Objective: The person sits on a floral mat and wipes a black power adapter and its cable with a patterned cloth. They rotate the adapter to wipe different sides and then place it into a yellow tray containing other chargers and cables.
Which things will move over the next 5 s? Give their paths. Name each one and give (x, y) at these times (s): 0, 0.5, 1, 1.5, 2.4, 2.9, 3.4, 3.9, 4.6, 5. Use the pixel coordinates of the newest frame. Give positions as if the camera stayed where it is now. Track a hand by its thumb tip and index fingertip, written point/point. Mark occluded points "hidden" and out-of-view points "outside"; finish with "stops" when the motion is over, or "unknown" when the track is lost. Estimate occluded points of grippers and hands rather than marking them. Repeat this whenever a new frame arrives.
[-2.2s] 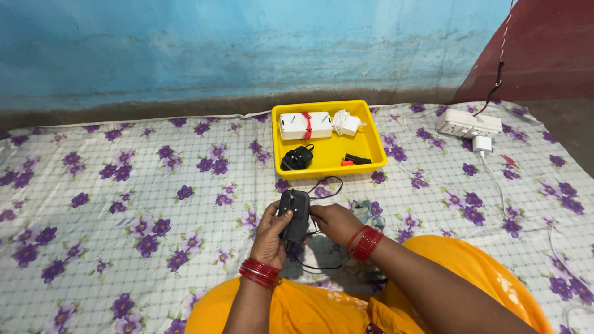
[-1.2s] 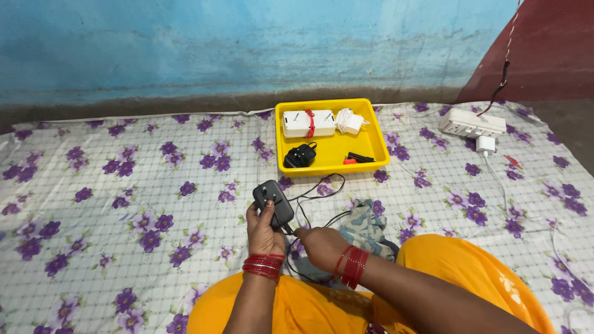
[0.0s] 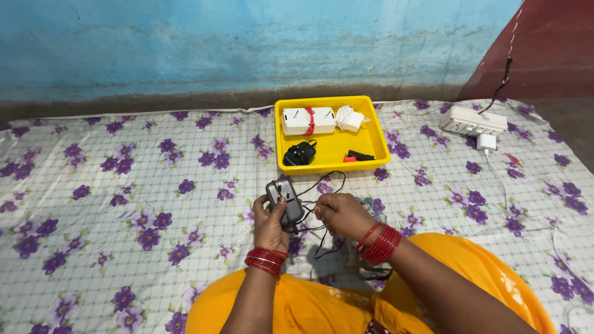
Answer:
black power adapter with cable: (285, 201) (290, 205) (280, 206) (302, 205) (310, 208) (317, 212) (322, 219) (325, 224) (304, 214) (289, 205)
left hand: (283, 199)/(271, 194) (288, 201)/(278, 199) (278, 202)/(267, 202) (300, 201)/(291, 196) (309, 205)/(299, 197) (318, 210)/(307, 198) (324, 218)/(315, 204) (326, 225)/(325, 210) (295, 212)/(300, 199) (284, 204)/(284, 195)
right hand: (315, 209)/(319, 216) (312, 222)/(316, 221) (304, 231)/(304, 228) (324, 195)/(324, 196) (328, 198)/(330, 195) (326, 192)/(327, 189) (328, 197)/(330, 194) (332, 197)/(332, 195) (318, 199)/(314, 201) (306, 227)/(306, 224)

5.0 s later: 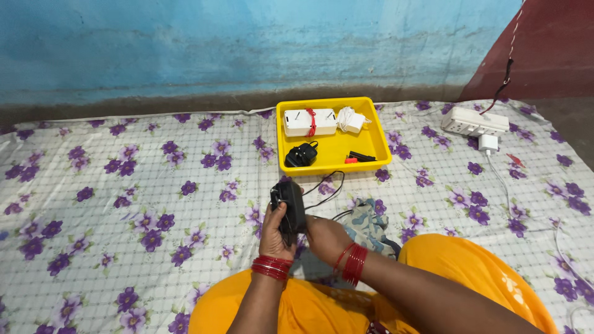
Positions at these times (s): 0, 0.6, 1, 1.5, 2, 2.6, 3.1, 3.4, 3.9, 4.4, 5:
black power adapter with cable: (289, 206) (281, 206) (275, 205) (288, 203) (319, 216) (328, 226) (328, 231) (304, 215) (281, 208) (273, 208) (294, 206)
left hand: (283, 204)/(283, 195) (282, 199)/(278, 194) (276, 198)/(271, 197) (293, 200)/(278, 192) (322, 212)/(312, 188) (334, 224)/(330, 198) (329, 227)/(332, 210) (300, 209)/(302, 198) (275, 198)/(274, 195) (263, 197)/(269, 196) (295, 199)/(284, 190)
right hand: (306, 228)/(306, 225) (302, 240)/(306, 241) (299, 244)/(305, 246) (306, 223)/(311, 224) (330, 200)/(336, 200) (337, 201)/(342, 197) (332, 193)/(334, 196) (318, 200)/(313, 201) (300, 233)/(307, 234) (295, 243)/(302, 245) (311, 224)/(315, 222)

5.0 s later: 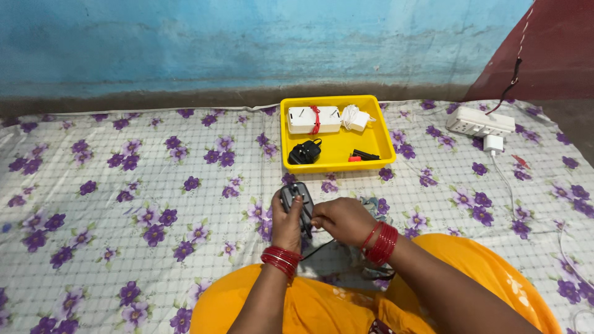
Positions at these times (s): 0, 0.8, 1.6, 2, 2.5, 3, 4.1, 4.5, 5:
black power adapter with cable: (297, 204) (327, 219) (323, 221) (309, 214) (283, 208) (277, 207) (299, 207) (320, 218) (325, 223)
left hand: (298, 197)/(287, 188) (340, 227)/(325, 197) (325, 220)/(327, 200) (308, 212)/(307, 195) (282, 199)/(283, 190) (276, 196)/(272, 195) (306, 201)/(291, 188) (323, 211)/(316, 193) (328, 219)/(326, 199)
right hand: (314, 222)/(318, 221) (337, 202)/(338, 200) (339, 182)/(338, 186) (320, 196)/(314, 197) (302, 232)/(304, 228) (300, 234)/(303, 234) (331, 205)/(332, 214) (335, 195)/(336, 193) (334, 193)/(334, 191)

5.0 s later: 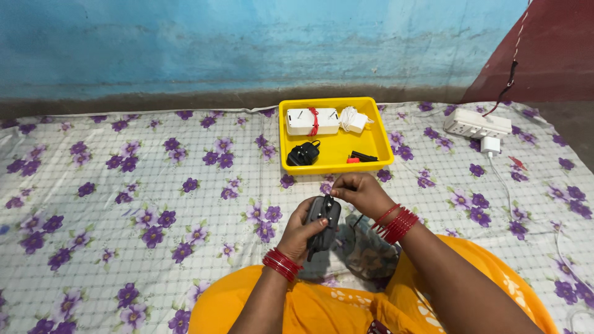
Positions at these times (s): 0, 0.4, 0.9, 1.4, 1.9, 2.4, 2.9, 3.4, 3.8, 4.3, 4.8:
black power adapter with cable: (323, 223) (299, 213) (274, 209) (275, 207) (306, 213) (321, 223) (323, 227) (319, 222) (314, 220) (324, 222) (317, 219)
left hand: (325, 219)/(324, 199) (292, 207)/(298, 192) (264, 200)/(271, 192) (276, 197)/(260, 194) (307, 205)/(298, 190) (327, 227)/(321, 200) (327, 225)/(327, 206) (314, 215)/(320, 200) (298, 207)/(318, 200) (322, 218)/(320, 192) (326, 223)/(317, 192)
right hand: (332, 193)/(332, 192) (317, 197)/(318, 200) (298, 242)/(297, 240) (309, 226)/(303, 224) (335, 185)/(325, 187) (336, 187)/(340, 194) (339, 187)/(340, 191) (336, 190)/(338, 188) (332, 195)/(330, 193) (343, 194)/(341, 185) (343, 186)/(343, 183)

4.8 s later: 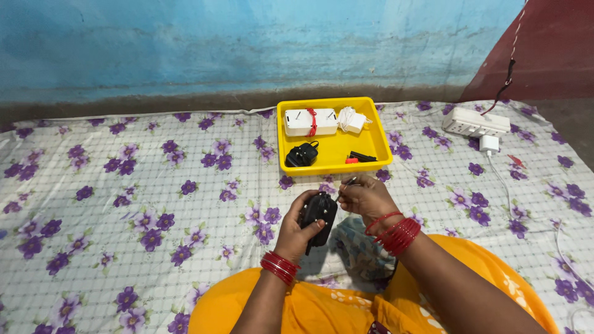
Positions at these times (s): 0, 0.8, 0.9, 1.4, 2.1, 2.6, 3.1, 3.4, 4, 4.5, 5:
left hand: (326, 224)/(317, 193) (325, 225)/(314, 192) (322, 222)/(311, 191) (324, 226)/(315, 193) (316, 228)/(312, 194) (320, 231)/(313, 196) (318, 239)/(315, 200) (316, 240)/(314, 201) (314, 238)/(315, 201) (320, 237)/(314, 201) (324, 235)/(321, 199)
right hand: (343, 187)/(343, 184) (342, 195)/(341, 190) (343, 195)/(340, 192) (341, 199)/(334, 193) (335, 208)/(327, 197) (335, 208)/(330, 195) (337, 215)/(330, 200) (334, 214)/(325, 201) (334, 213)/(329, 202) (332, 210)/(332, 203) (337, 208)/(334, 203)

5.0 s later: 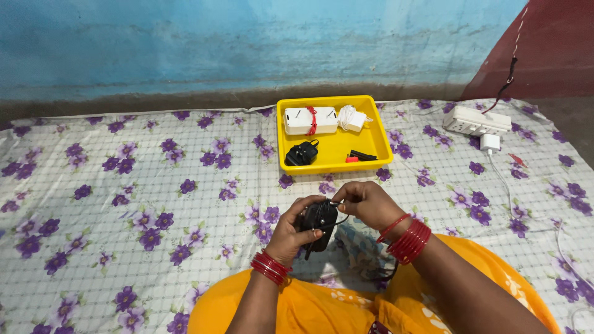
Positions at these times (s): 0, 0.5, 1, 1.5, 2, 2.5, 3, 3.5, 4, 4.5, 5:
black power adapter with cable: (318, 225) (319, 227) (321, 229) (321, 232) (321, 231) (323, 235) (326, 238) (324, 237) (323, 242) (320, 242) (318, 238)
left hand: (325, 235)/(322, 199) (324, 235)/(320, 201) (324, 236)/(319, 202) (324, 237)/(319, 204) (323, 234)/(319, 201) (327, 238)/(321, 205) (327, 243)/(323, 208) (326, 242)/(325, 207) (317, 243)/(324, 209) (315, 242)/(321, 211) (307, 227)/(316, 200)
right hand: (337, 208)/(334, 203) (343, 209)/(341, 203) (340, 207)/(334, 202) (339, 209)/(332, 198) (335, 208)/(328, 198) (336, 209)/(327, 200) (339, 215)/(331, 206) (337, 214)/(332, 207) (346, 225)/(335, 212) (342, 222)/(331, 211) (340, 220)/(320, 203)

